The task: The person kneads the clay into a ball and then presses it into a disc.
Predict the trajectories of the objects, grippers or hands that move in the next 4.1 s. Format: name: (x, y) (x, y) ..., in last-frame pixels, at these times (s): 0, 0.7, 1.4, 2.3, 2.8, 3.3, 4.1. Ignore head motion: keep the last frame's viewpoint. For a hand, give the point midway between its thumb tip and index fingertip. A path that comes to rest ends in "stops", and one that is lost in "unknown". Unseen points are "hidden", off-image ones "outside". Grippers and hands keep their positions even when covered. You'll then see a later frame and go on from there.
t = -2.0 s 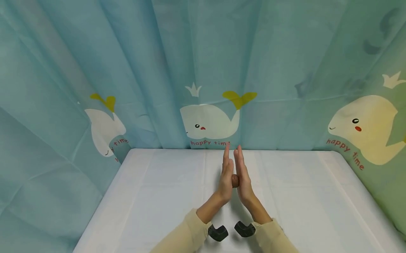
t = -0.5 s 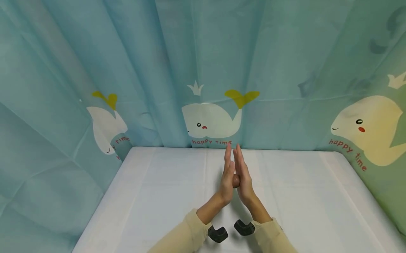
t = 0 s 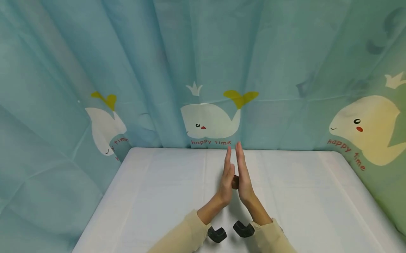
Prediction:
left hand: (230, 154) (225, 148) (225, 144) (227, 146) (230, 151) (232, 150) (228, 147)

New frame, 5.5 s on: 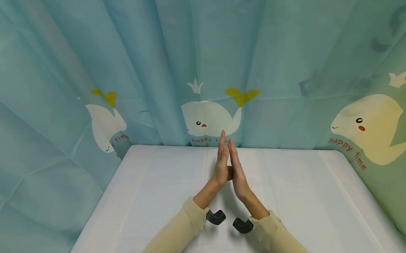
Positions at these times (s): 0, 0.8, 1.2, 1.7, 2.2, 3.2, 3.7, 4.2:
brown clay ball: (230, 173) (231, 175) (236, 175) (232, 176) (238, 179) (236, 177) (241, 179) (232, 177)
left hand: (226, 139) (227, 139) (233, 146) (226, 140) (233, 150) (232, 143) (236, 153) (228, 144)
right hand: (234, 147) (238, 148) (242, 142) (237, 150) (245, 145) (241, 151) (249, 142) (238, 149)

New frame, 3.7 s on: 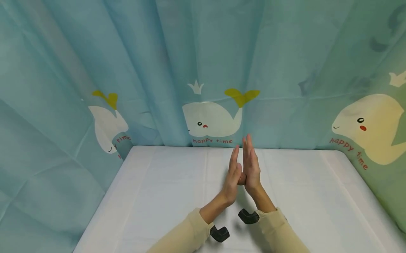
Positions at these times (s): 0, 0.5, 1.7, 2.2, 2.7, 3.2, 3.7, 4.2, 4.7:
brown clay ball: (242, 179) (233, 177) (233, 177) (237, 178) (233, 178) (234, 179) (235, 178) (234, 178) (237, 179)
left hand: (237, 154) (229, 145) (227, 143) (234, 150) (230, 144) (229, 148) (232, 149) (230, 143) (231, 150)
right hand: (250, 142) (239, 149) (238, 150) (242, 146) (238, 151) (239, 147) (243, 147) (239, 152) (243, 146)

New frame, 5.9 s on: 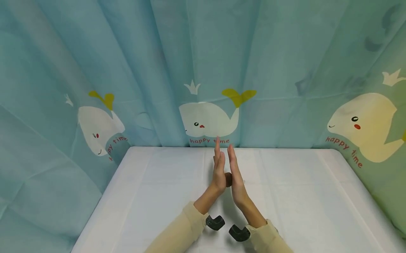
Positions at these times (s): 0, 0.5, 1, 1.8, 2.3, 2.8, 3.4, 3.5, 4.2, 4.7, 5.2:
brown clay ball: (228, 180) (232, 181) (232, 179) (236, 181) (231, 178) (233, 179) (236, 180) (235, 180) (238, 180) (236, 179) (234, 179)
left hand: (221, 145) (226, 151) (227, 149) (231, 155) (227, 144) (229, 149) (232, 152) (231, 149) (235, 153) (233, 149) (231, 146)
right hand: (234, 152) (237, 149) (238, 148) (240, 146) (236, 155) (238, 151) (241, 147) (240, 151) (243, 147) (241, 150) (240, 153)

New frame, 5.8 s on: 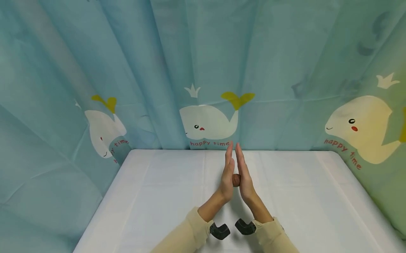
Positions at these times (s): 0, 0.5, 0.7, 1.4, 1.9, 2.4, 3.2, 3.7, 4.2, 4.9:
right hand: (241, 151) (241, 147) (239, 151) (238, 151) (239, 150) (235, 156) (238, 153) (234, 155) (242, 148) (239, 148)

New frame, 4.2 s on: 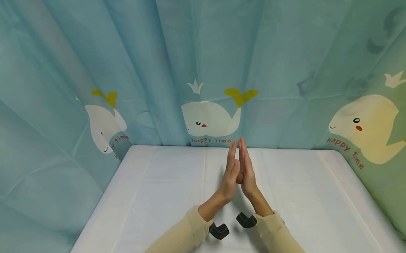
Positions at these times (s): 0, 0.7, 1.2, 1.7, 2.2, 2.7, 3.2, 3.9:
left hand: (236, 150) (232, 153) (228, 148) (229, 148) (232, 148) (229, 148) (234, 154) (233, 156)
right hand: (245, 147) (241, 146) (237, 153) (240, 149) (242, 152) (240, 150) (245, 147) (241, 149)

